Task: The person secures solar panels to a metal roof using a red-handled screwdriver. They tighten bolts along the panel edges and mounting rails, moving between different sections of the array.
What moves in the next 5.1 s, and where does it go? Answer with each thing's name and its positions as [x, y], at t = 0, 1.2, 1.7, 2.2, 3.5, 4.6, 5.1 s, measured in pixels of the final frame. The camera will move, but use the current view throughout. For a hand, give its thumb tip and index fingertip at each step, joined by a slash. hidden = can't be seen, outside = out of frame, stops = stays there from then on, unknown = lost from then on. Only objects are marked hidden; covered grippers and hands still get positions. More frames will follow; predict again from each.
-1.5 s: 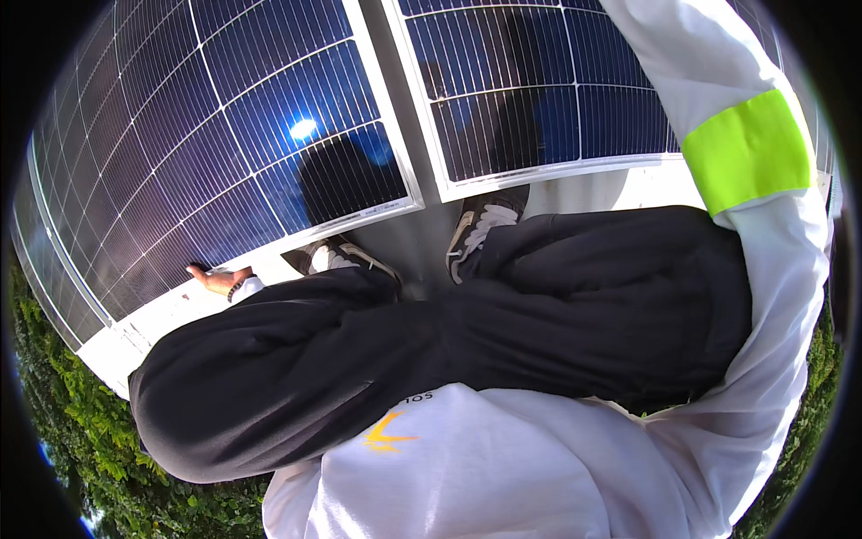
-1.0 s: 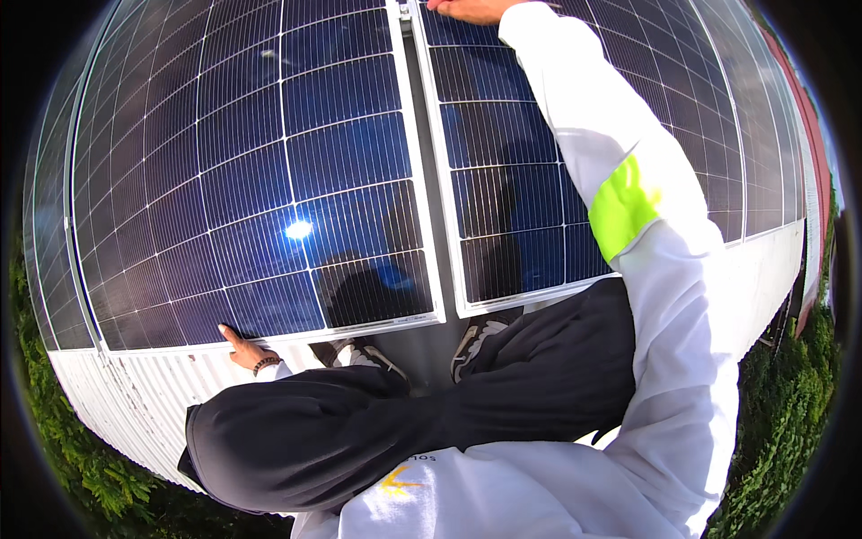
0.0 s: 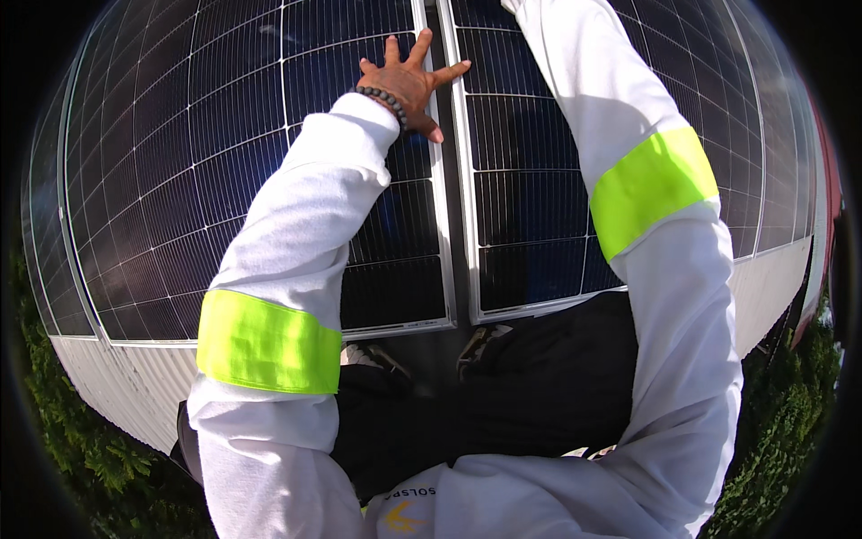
right hand: outside outside [410, 57]/[406, 30] outside [506, 20]/[524, 38] outside outside

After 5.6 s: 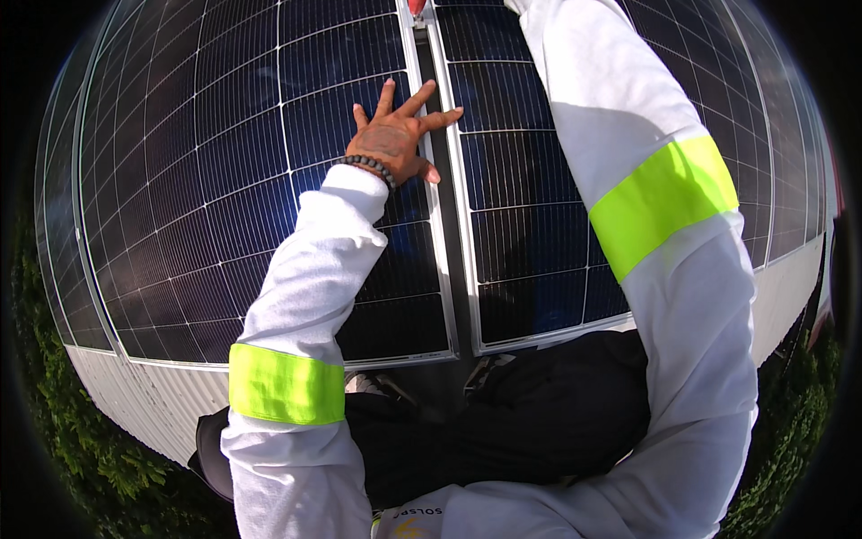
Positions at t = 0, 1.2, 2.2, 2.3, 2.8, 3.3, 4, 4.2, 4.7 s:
red-handled screwdriver (hex key): [418, 5] [419, 7] [405, 3] [404, 6] outside outside [448, 10] [451, 11] [437, 19]
right hand: outside outside outside outside outside [467, 23]/[490, 19] [470, 41]/[499, 55] [468, 39]/[478, 65] [423, 66]/[421, 94]

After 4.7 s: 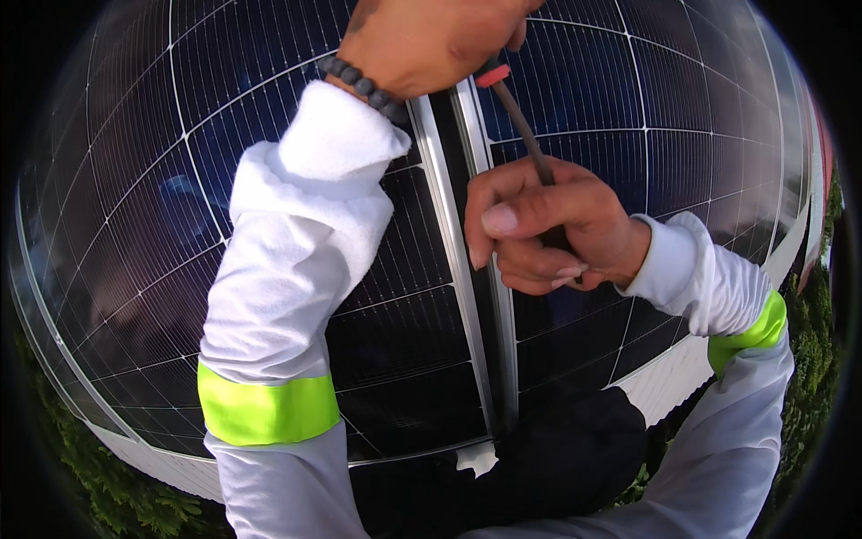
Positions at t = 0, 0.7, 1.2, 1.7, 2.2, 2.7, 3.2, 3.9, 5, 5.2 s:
red-handled screwdriver (hex key): [498, 84] [455, 55] hidden hidden hidden hidden hidden hidden [62, 329] [61, 318]
dark blue solar panel: [38, 303] [38, 303] [38, 303] [38, 303] [38, 303] [38, 303] [38, 303] [38, 303] [38, 303] [87, 350]
right hand: [481, 209]/[480, 269] [465, 113]/[444, 134] unknown

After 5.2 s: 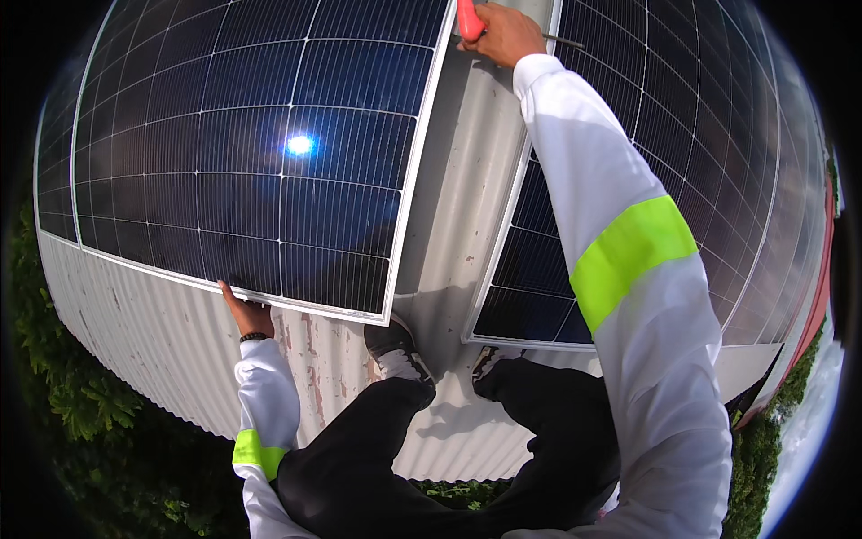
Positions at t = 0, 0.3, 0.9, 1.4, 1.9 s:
red-handled screwdriver (hex key): [475, 23] [519, 21] [527, 25] [533, 33] [533, 34]
dark blue solar panel: [256, 108] [254, 114] outside hidden hidden
small silver panel clamp: [481, 33] [495, 35] [518, 40] hidden hidden
left hand: [218, 282]/[232, 277] [206, 266]/[221, 259] [208, 262]/[224, 248] unknown
right hand: [459, 35]/[475, 27] [521, 32]/[525, 33] [524, 48]/[527, 24] [523, 50]/[528, 25] [527, 46]/[531, 30]

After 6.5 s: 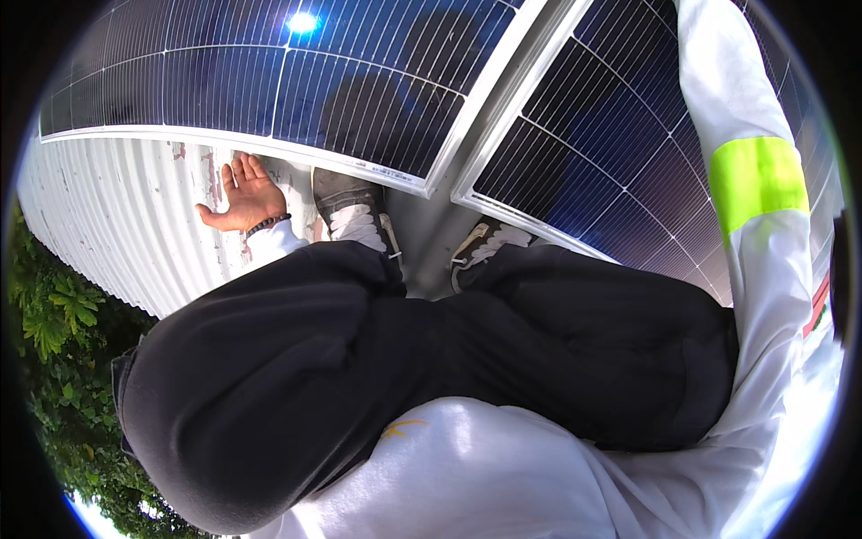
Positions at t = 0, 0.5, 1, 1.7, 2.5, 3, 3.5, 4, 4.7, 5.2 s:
dark blue solar panel: [283, 61] [279, 49] [336, 64] [364, 48] outside outside [267, 17] outside outside outside
left hand: [193, 205]/[225, 162] [207, 136]/[211, 125] [221, 117]/[237, 100] [193, 158]/[209, 133] [224, 109]/[248, 100] [219, 109]/[248, 95] [220, 108]/[240, 100] [220, 113]/[242, 107] [221, 111]/[244, 103] [221, 112]/[247, 100]

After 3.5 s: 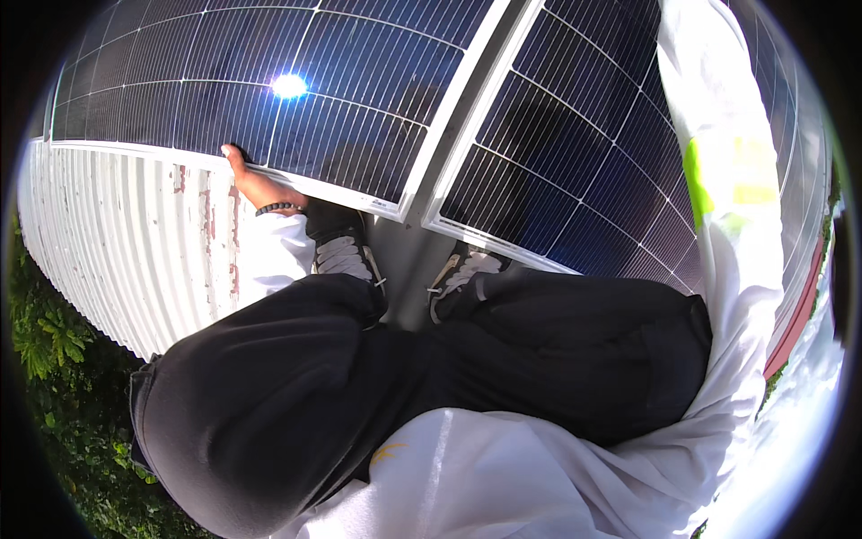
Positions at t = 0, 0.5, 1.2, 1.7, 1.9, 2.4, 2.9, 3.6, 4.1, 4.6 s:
dark blue solar panel: [269, 67] outside outside outside outside outside outside outside outside outside
left hand: [226, 142]/[240, 143] [225, 148]/[241, 150] [226, 145]/[243, 146] [226, 146]/[245, 144] [226, 146]/[243, 146] [227, 146]/[243, 147] [226, 146]/[243, 147] [224, 160]/[244, 155] [226, 154]/[254, 137] [222, 161]/[240, 154]

